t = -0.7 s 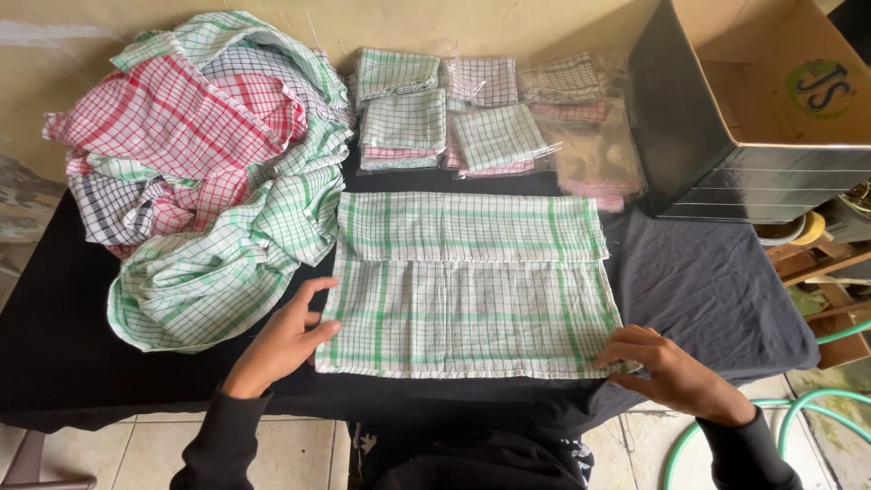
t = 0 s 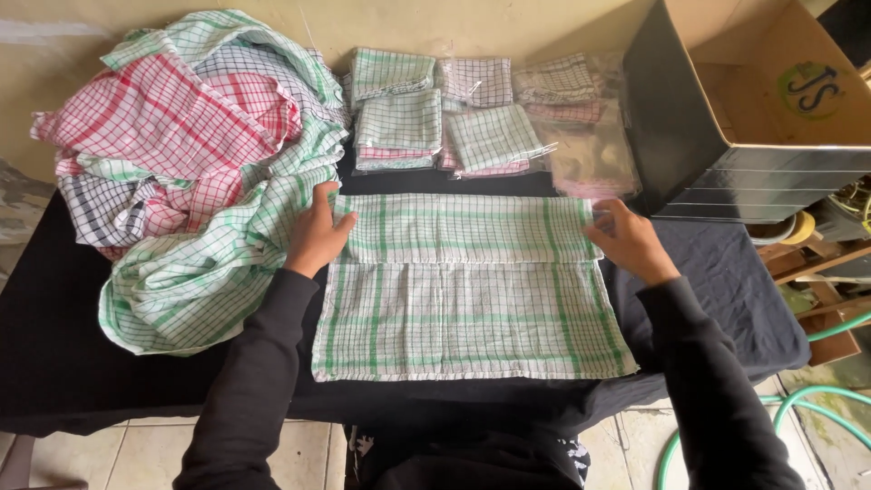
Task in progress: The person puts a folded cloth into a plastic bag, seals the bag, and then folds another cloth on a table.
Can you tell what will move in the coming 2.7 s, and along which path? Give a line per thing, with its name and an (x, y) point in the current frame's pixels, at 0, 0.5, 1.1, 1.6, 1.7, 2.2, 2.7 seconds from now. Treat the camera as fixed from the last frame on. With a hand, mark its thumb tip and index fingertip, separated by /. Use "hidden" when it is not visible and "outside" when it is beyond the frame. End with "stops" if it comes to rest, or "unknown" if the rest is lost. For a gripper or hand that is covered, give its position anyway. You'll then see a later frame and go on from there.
left hand: (354, 218)/(335, 188) (340, 224)/(331, 197) (331, 245)/(331, 226) (334, 248)/(319, 226) (347, 228)/(343, 209) (397, 229)/(385, 201) (378, 211)/(361, 200)
right hand: (586, 234)/(595, 209) (595, 239)/(596, 223) (601, 253)/(599, 235) (597, 252)/(601, 237) (582, 237)/(584, 221) (532, 235)/(530, 203) (546, 218)/(550, 201)

